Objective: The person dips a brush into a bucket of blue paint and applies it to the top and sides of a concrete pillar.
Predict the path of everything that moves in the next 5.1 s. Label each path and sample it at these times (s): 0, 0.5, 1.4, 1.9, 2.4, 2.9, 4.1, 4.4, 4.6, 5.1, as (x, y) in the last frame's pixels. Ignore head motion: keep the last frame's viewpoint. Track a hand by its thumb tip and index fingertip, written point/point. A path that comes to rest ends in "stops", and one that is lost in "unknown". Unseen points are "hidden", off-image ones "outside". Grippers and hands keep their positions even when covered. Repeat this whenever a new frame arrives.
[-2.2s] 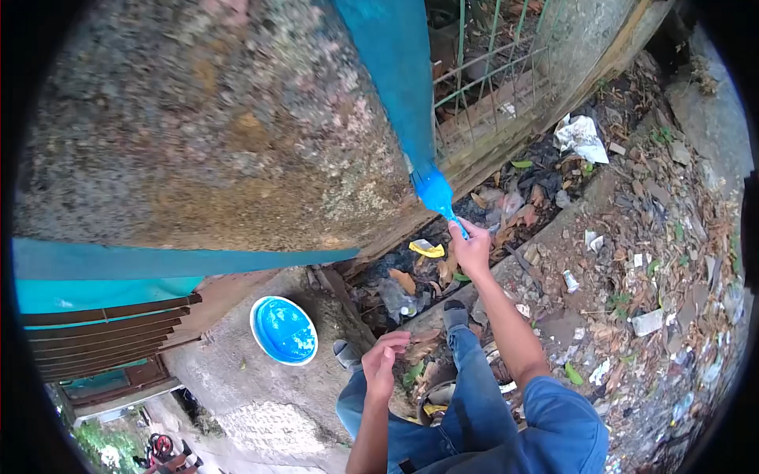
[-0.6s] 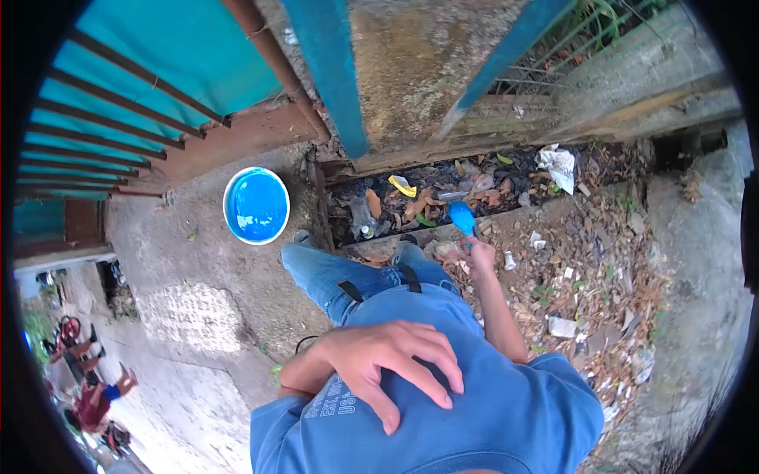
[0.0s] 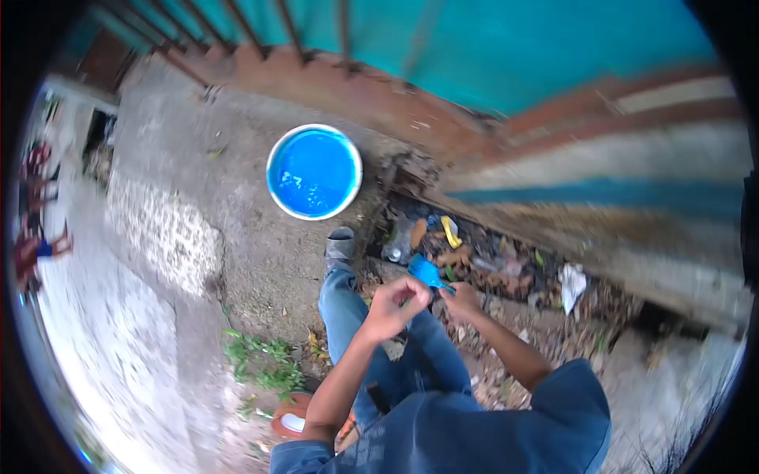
blue paintbrush: (429, 275) (318, 195) (331, 181) (373, 184) (584, 316) (575, 279) (554, 247) (551, 253) (591, 265) (575, 255)
left hand: (427, 295)/(423, 296) (360, 240)/(359, 246) (358, 231)/(364, 240) (356, 247)/(365, 254) (515, 277)/(506, 282) (556, 318)/(542, 323) (498, 289)/(491, 295) (496, 274)/(492, 277) (502, 275)/(498, 279) (495, 268)/(493, 272)
right hand: (440, 290)/(447, 290) (326, 200)/(333, 199) (345, 187)/(350, 195) (394, 206)/(394, 216) (576, 348)/(568, 349) (569, 290)/(560, 292) (547, 263)/(542, 261) (546, 266)/(539, 266) (583, 278)/(577, 276) (565, 270)/(559, 267)

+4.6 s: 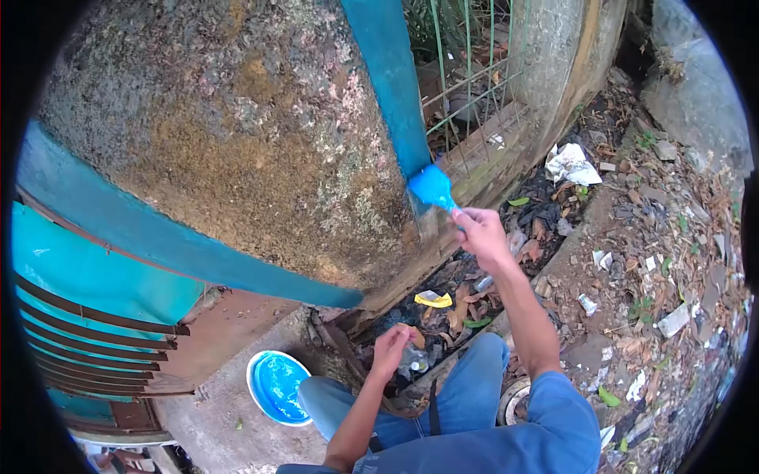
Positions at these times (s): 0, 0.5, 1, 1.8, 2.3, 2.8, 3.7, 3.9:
blue paintbrush: (435, 191) (429, 207) (438, 212) (451, 212) (435, 93) (453, 217) (444, 234) (445, 243)
left hand: (404, 330)/(413, 333) (396, 330)/(405, 333) (401, 326)/(411, 328) (387, 341)/(401, 338) (379, 352)/(392, 348) (379, 358)/(391, 353) (398, 349)/(410, 343) (399, 348)/(411, 342)
right hand: (453, 212)/(448, 223) (446, 232)/(441, 238) (451, 228)/(448, 238) (465, 228)/(460, 237) (464, 139)/(454, 148) (467, 227)/(466, 240) (456, 248)/(456, 258) (457, 254)/(455, 264)

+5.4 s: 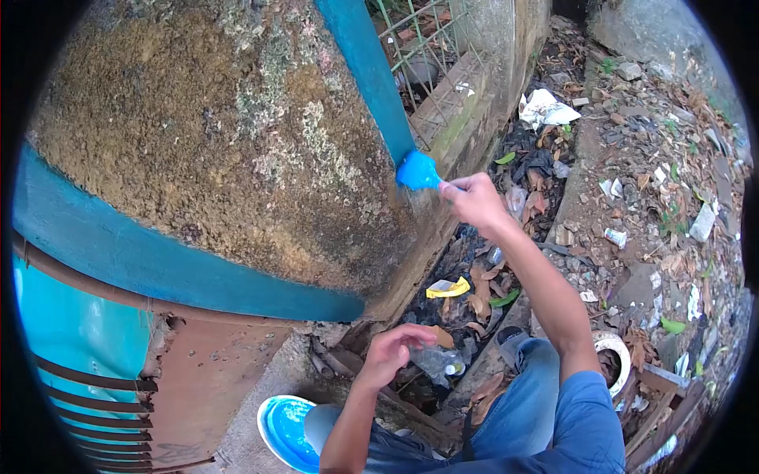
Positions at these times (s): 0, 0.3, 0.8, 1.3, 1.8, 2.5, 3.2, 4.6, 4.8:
blue paintbrush: (422, 174) (418, 85) (441, 201) (420, 101) (441, 199) (426, 114) (434, 210) (430, 191) (436, 169)
right hand: (442, 187)/(445, 200) (458, 127)/(445, 140) (465, 216)/(469, 217) (464, 131)/(464, 120) (468, 207)/(474, 200) (460, 143)/(453, 140) (447, 222)/(450, 222) (447, 209)/(444, 209) (459, 199)/(453, 195)

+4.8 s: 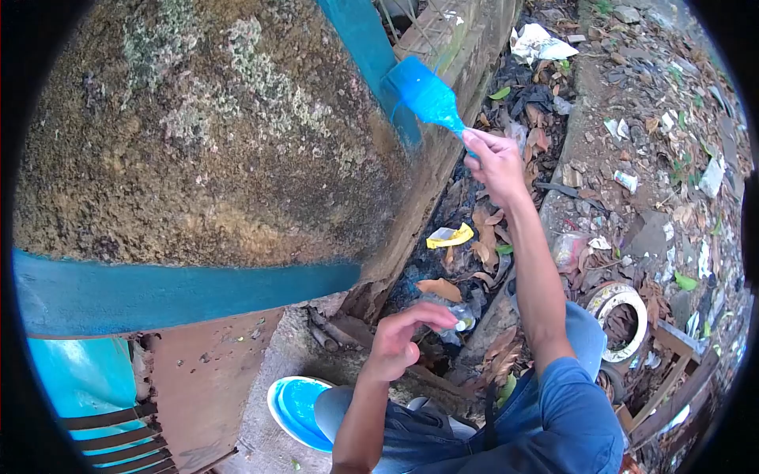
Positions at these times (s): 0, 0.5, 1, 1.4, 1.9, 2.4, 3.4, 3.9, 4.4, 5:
blue paintbrush: (432, 100) (450, 167) (432, 105) (458, 175) (331, 383) (311, 427) (323, 410) (407, 284) (442, 170) (440, 109)
left hand: (413, 356)/(449, 322) (411, 361)/(448, 327) (405, 370)/(446, 335) (395, 387)/(439, 346) outside/(358, 444) outside outside/(277, 471) outside/(326, 448) (396, 423)/(458, 356) (433, 366)/(476, 316)
right hand: (465, 135)/(456, 131) (462, 182)/(465, 184) (464, 145)/(456, 142) (471, 192)/(474, 195) (348, 378)/(358, 373) (315, 425)/(317, 416) (334, 406)/(345, 406) (444, 303)/(446, 310) (461, 179)/(471, 191) (473, 139)/(473, 153)

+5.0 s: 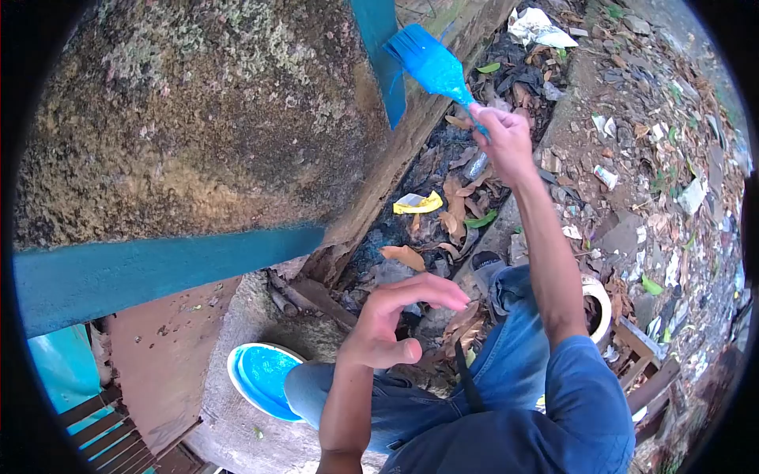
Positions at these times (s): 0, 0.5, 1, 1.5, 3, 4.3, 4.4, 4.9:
blue paintbrush: (436, 71) (426, 145) (426, 69) (419, 138) (423, 103) (426, 89) (430, 57) (416, 136)
left hand: (417, 365)/(457, 303) (418, 365)/(458, 312) (391, 370)/(438, 320) (407, 362)/(447, 320) (373, 377)/(425, 333) (382, 394)/(434, 348) (382, 397)/(433, 350) unknown
right hand: (468, 108)/(465, 123) (442, 163)/(441, 171) (457, 98)/(454, 112) (434, 157)/(431, 167) (439, 119)/(444, 129) (449, 117)/(445, 128) (458, 94)/(450, 105) (433, 157)/(431, 164)

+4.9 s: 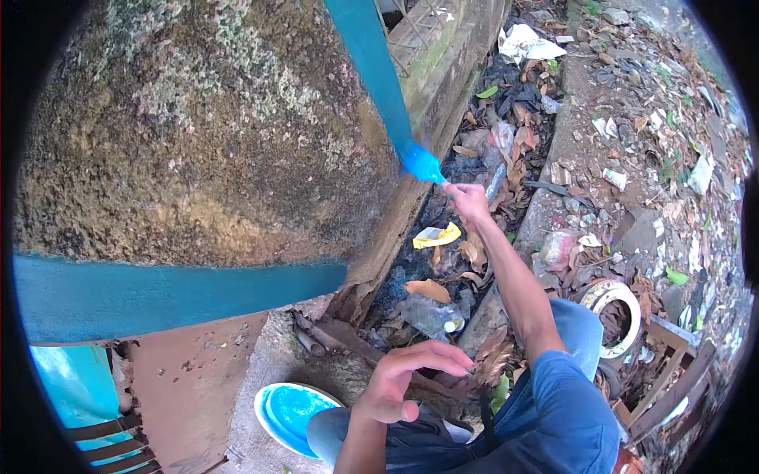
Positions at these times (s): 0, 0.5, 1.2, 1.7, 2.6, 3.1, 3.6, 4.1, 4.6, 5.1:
blue paintbrush: (425, 167) (421, 145) (423, 169) (424, 156) (412, 95) hidden hidden outside hidden hidden
right hand: (444, 185)/(443, 193) (440, 158)/(445, 169) (442, 187)/(443, 196) (440, 170)/(448, 174) (444, 122)/(444, 138) unknown

